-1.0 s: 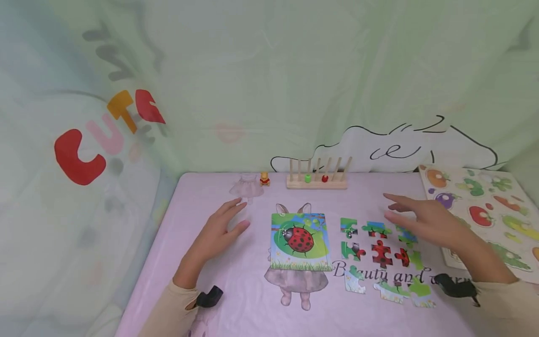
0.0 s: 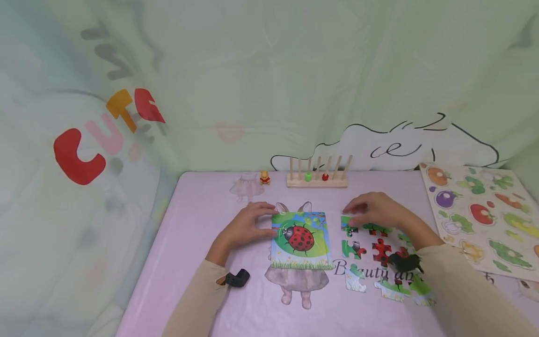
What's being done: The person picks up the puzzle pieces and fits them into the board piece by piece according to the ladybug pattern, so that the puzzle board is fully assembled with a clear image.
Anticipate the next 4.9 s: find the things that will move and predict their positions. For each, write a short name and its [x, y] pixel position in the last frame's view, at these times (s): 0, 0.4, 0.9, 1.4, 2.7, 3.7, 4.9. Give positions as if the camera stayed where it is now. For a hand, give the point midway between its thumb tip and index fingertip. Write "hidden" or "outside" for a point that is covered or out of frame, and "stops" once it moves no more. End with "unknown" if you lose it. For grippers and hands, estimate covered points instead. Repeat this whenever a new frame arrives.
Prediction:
green corner puzzle piece: [348, 224] [348, 224] [349, 224] [349, 224] [315, 221] [289, 225] [281, 222]
right hand: [357, 218] [355, 222] [357, 225] [359, 223] [324, 210] [305, 217] [303, 221]

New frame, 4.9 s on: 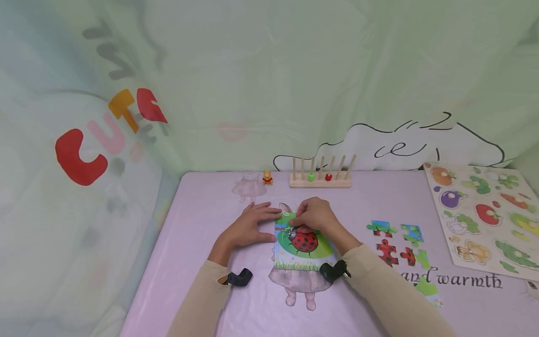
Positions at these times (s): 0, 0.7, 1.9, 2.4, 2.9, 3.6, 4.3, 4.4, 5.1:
right hand: [306, 222] [310, 221] [308, 216] [308, 217] [308, 216] [308, 217] [309, 217] [309, 216] [349, 207]

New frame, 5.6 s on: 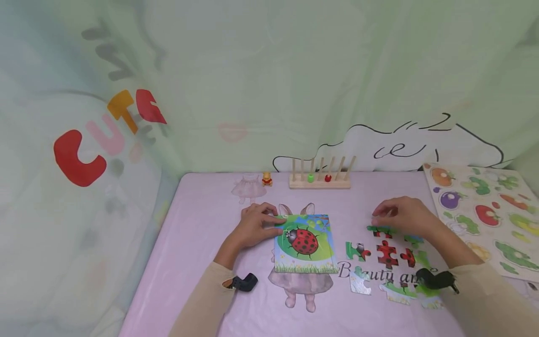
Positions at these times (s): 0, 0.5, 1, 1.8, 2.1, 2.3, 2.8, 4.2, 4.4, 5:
blue, green and red puzzle piece: [381, 231] [380, 229] [380, 228] [380, 227] [375, 224] [367, 224] [336, 223] [304, 224] stops
right hand: [383, 219] [391, 226] [392, 228] [392, 227] [387, 223] [379, 221] [350, 217] [321, 221] stops

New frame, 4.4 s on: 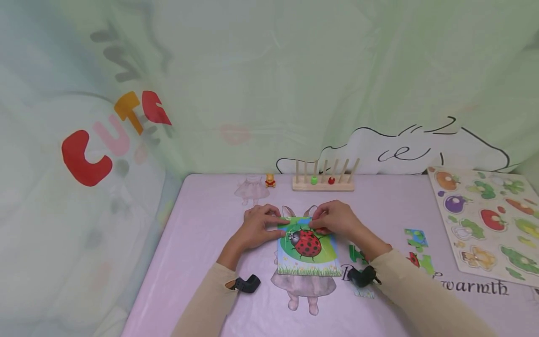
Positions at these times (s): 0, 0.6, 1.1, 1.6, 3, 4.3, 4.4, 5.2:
left hand: [300, 228] [301, 229] [301, 230] [304, 228] [312, 227] stops
right hand: [324, 224] [324, 225] [326, 221] [327, 222] [326, 224] [412, 230] [415, 232] [422, 236]

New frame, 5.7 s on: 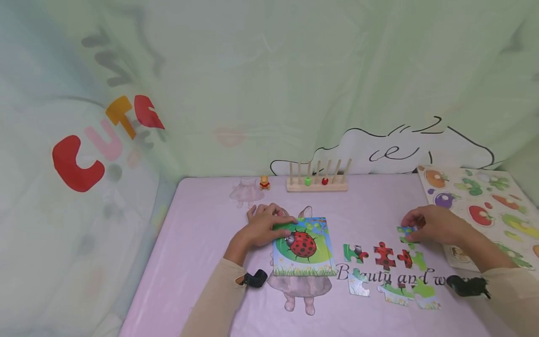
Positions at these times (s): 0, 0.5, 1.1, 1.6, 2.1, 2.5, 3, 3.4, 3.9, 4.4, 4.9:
blue and green corner puzzle piece: [408, 234] [408, 234] [383, 223] [348, 218] [327, 222] [318, 225] stops
right hand: [415, 234] [416, 233] [389, 217] [357, 213] [341, 216] [334, 220] stops

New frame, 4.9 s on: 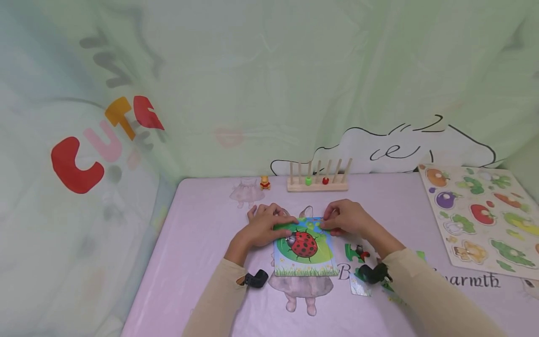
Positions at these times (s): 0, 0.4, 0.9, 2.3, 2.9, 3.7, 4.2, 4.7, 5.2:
left hand: [307, 226] [307, 226] [321, 227] [324, 226] [324, 227] [324, 227] [324, 226] [323, 226] [312, 229]

